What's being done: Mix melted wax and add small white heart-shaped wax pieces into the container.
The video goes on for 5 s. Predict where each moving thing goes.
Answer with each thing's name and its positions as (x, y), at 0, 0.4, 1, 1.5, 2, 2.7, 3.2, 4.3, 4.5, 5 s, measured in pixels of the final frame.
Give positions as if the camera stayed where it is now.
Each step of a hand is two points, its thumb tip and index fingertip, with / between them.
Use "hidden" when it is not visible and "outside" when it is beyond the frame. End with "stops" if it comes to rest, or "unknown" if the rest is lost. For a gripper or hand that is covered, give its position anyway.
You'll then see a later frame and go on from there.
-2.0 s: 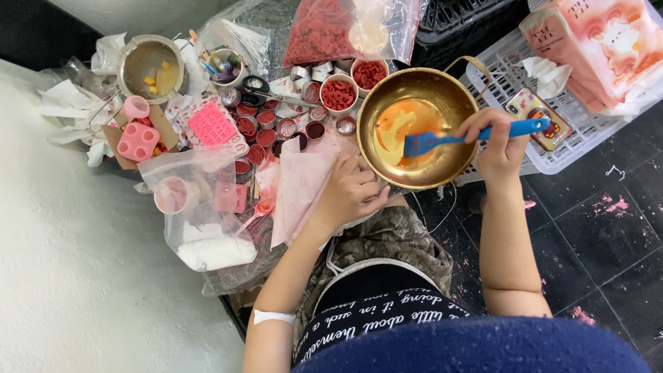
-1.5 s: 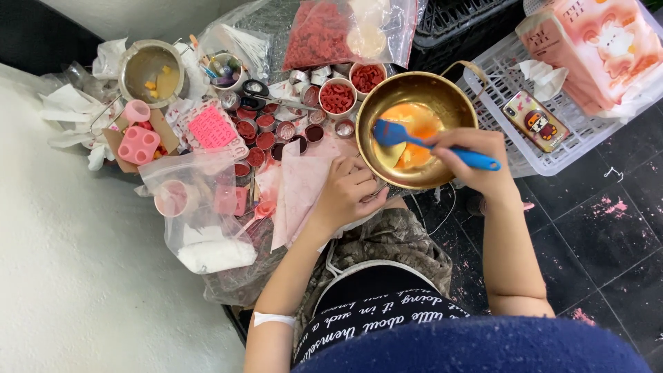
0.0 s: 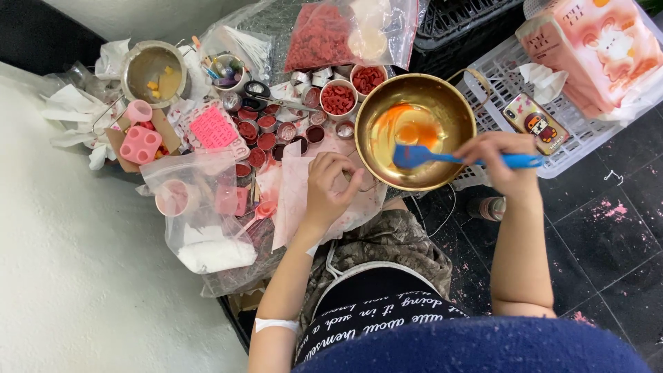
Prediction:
gold metal pan with two handles: (415, 133) (415, 132) (410, 132) (408, 128) (407, 131) (315, 97) (277, 85) (275, 93) (279, 98) (287, 97)
blue silicone spatula: (464, 159) (510, 131) (483, 105) (477, 114) (480, 129) (382, 98) (350, 95) (328, 142) (330, 149) (332, 156)
left hand: (361, 172)/(352, 173) (374, 184)/(357, 187) (392, 209)/(378, 202) (344, 160)/(335, 132) (337, 132)/(337, 120) (247, 133)/(258, 130) (220, 138)/(226, 130) (229, 157)/(240, 148) (236, 165)/(247, 158) (243, 167)/(254, 160)
right hand: (481, 141)/(473, 155) (552, 126)/(521, 134) (498, 93)/(494, 99) (497, 109)/(502, 106) (503, 120)/(500, 123) (408, 102)/(402, 98) (370, 100)/(364, 97) (342, 139)/(339, 138) (341, 147)/(338, 147) (342, 159)/(342, 159)

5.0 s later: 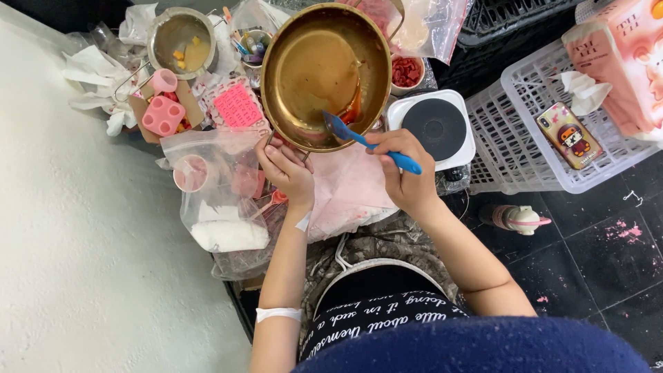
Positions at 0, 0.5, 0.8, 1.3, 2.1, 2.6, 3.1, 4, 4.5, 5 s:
gold metal pan with two handles: (325, 78) (332, 82) (331, 82) (332, 84) (374, 88) (436, 122) (439, 118) stops
blue silicone spatula: (370, 145) (376, 147) (375, 149) (371, 154) (421, 134) (484, 151) (499, 150) (497, 147) (513, 146) (498, 160)
left hand: (270, 145)/(281, 139) (275, 147)/(286, 141) (275, 148)/(286, 143) (280, 151)/(290, 143) (297, 145)/(313, 142) (354, 134)/(369, 142) (365, 138)/(364, 128) (375, 153)/(371, 138) (377, 152)/(373, 137) (372, 131)/(361, 112)
right hand: (381, 149)/(379, 149) (392, 151)/(388, 148) (396, 149)/(390, 150) (395, 153)/(386, 156) (469, 140)/(461, 137) (521, 173)/(508, 165) (550, 174)/(524, 164) (562, 170)/(527, 155) (578, 169)/(543, 160) (545, 174)/(514, 171)

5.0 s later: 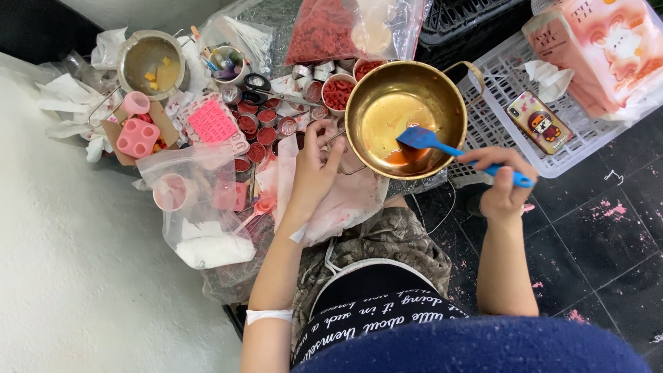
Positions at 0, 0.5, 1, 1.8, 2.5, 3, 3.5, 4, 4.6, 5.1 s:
gold metal pan with two handles: (405, 120) (396, 123) (308, 84) (278, 80) (279, 85) (288, 88) (295, 91) (298, 93) (302, 94) (305, 94)
blue silicone spatula: (463, 156) (464, 144) (397, 106) (352, 44) (348, 53) (351, 61) (352, 67) (356, 69) (359, 70) (362, 70)
left hand: (341, 140)/(329, 122) (323, 125)/(332, 125) (245, 118)/(253, 115) (221, 132)/(225, 122) (222, 141)/(225, 132) (233, 145)/(233, 137) (241, 149)/(238, 143) (246, 152)/(244, 146) (250, 151)/(256, 148) (252, 151)/(260, 150)
right hand: (507, 165)/(481, 165) (513, 153)/(486, 151) (443, 99)/(418, 108) (397, 0)/(385, 24) (390, 3)/(375, 29) (394, 12)/(376, 38) (396, 18)/(379, 43) (398, 23)/(382, 45) (402, 26)/(386, 48) (408, 26)/(390, 47)

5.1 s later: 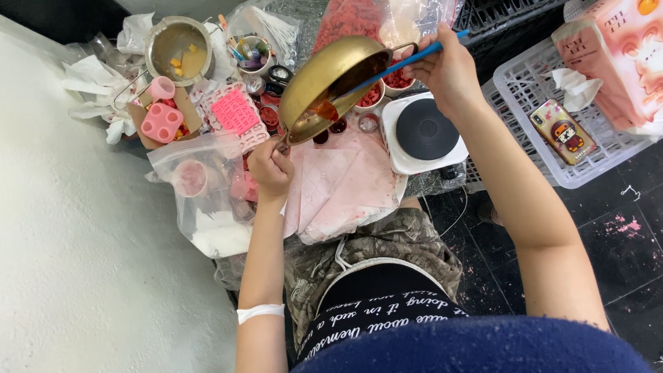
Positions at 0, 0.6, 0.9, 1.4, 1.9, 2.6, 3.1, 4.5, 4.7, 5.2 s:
blue silicone spatula: (394, 68) (397, 71) (398, 71) (393, 71) (404, 66) (357, 117) (354, 123) (368, 131) (371, 121) (358, 123)
left hand: (276, 143)/(282, 143) (281, 146)/(283, 145) (280, 143)/(285, 147) (300, 138)/(273, 150) (287, 131)/(269, 145) (290, 133)/(272, 151) (293, 136)/(270, 148) (296, 134)/(274, 148) (296, 135)/(276, 148) (298, 135)/(280, 152)
right hand: (446, 26)/(425, 47) (450, 32)/(429, 53) (450, 33)/(430, 52) (443, 35)/(422, 54) (458, 41)/(433, 59) (357, 143)/(362, 127) (358, 148)/(361, 132) (370, 153)/(376, 140) (373, 137)/(380, 125) (360, 136)/(362, 128)

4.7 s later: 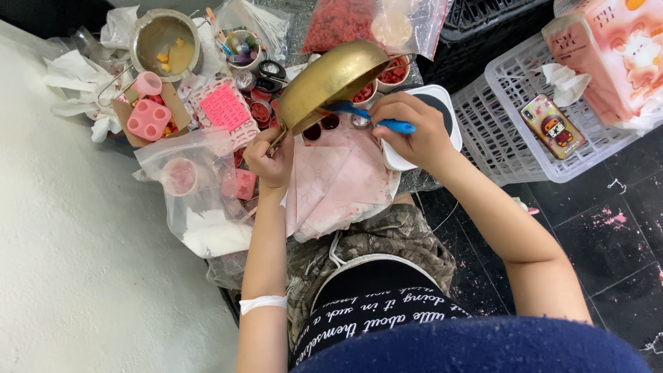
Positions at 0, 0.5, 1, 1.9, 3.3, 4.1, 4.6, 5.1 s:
gold metal pan with two handles: (333, 86) (335, 87) (334, 86) (334, 85) (335, 79) (418, 101) (429, 106) (429, 106)
blue silicone spatula: (368, 115) (355, 117) (360, 122) (360, 118) (458, 112) (500, 135) (498, 137) (496, 140)
left hand: (291, 130)/(269, 142) (292, 130)/(274, 147) (291, 131)/(276, 147) (291, 132)/(276, 150) (273, 110)/(255, 110) (328, 100)/(338, 104) (339, 103)/(339, 91) (341, 132)/(330, 107)
right hand: (370, 131)/(377, 118) (357, 130)/(358, 122) (364, 130)/(369, 124) (361, 135)/(365, 123) (533, 101)/(507, 104) (569, 146)/(543, 144) (562, 147)/(536, 147) (563, 153)/(538, 150)

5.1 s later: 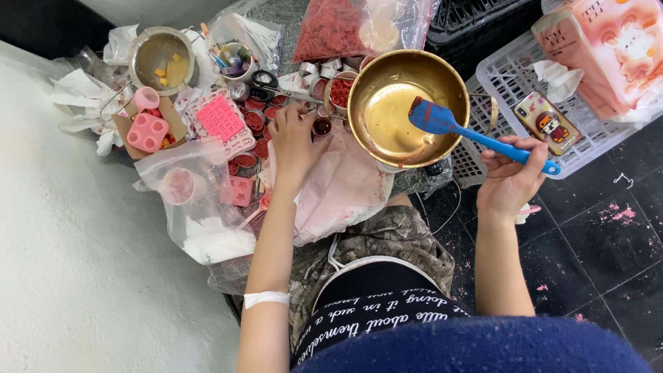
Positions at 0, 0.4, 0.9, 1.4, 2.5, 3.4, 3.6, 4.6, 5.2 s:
blue silicone spatula: (481, 139) (467, 147) (425, 163) (419, 170) (438, 162) (428, 175) (427, 180) (424, 184) (467, 153)
small metal cup of dark red wax: (322, 126) (321, 131) (332, 151) (333, 151) (338, 145) (337, 145) (336, 145) (334, 145) (307, 129)
left hand: (330, 139)/(317, 116) (328, 142)/(316, 120) (341, 164)/(333, 139) (344, 166)/(337, 139) (345, 162)/(337, 132) (346, 160)/(338, 134) (344, 160)/(337, 133) (345, 161)/(335, 132) (317, 138)/(307, 119)
right hand: (548, 148)/(522, 147) (532, 153)/(508, 155) (483, 176)/(465, 172) (470, 191)/(457, 186) (487, 193)/(475, 185) (469, 209)/(461, 202) (464, 213)/(458, 208) (459, 216)/(454, 209) (512, 165)/(494, 163)

